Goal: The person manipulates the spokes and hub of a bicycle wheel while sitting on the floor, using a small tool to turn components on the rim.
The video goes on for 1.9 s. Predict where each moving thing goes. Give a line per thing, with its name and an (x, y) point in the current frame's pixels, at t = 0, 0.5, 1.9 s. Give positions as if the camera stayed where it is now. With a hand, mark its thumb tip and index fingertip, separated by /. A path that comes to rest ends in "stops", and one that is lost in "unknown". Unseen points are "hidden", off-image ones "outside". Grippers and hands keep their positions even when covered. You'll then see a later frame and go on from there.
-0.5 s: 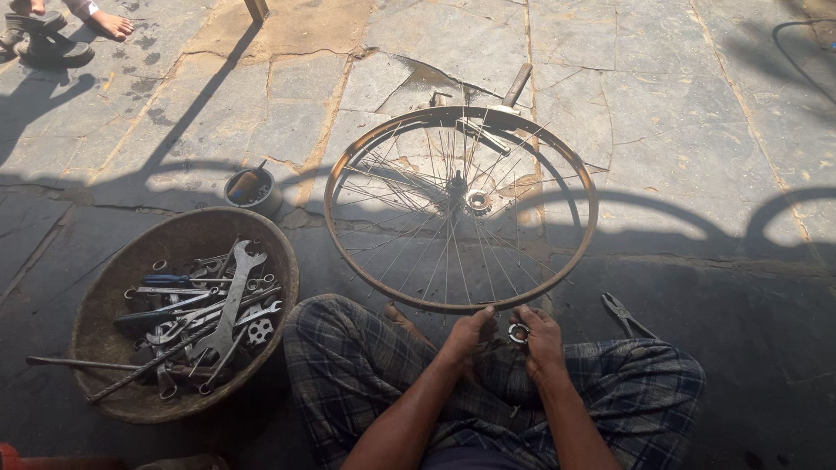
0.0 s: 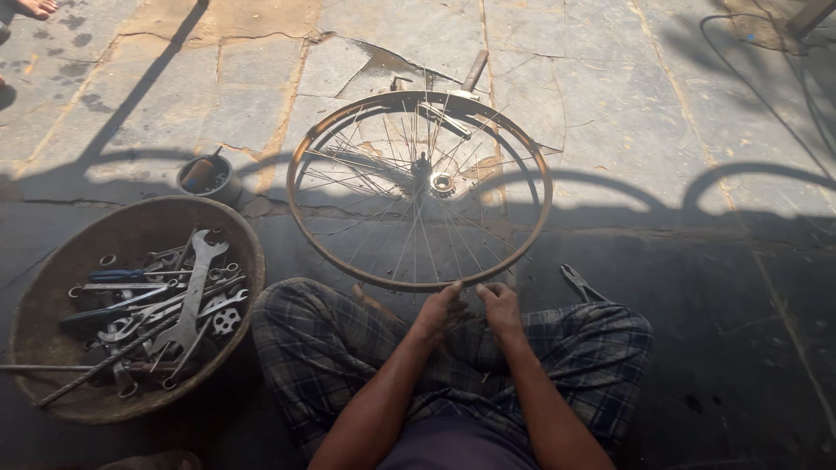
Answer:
rusty spoked bicycle wheel: (419, 188) (428, 201) (352, 256)
small metal bearing ring: (483, 284) (468, 263) (468, 263)
left hand: (461, 285)/(467, 294) (455, 286)/(455, 291) outside/(199, 466)

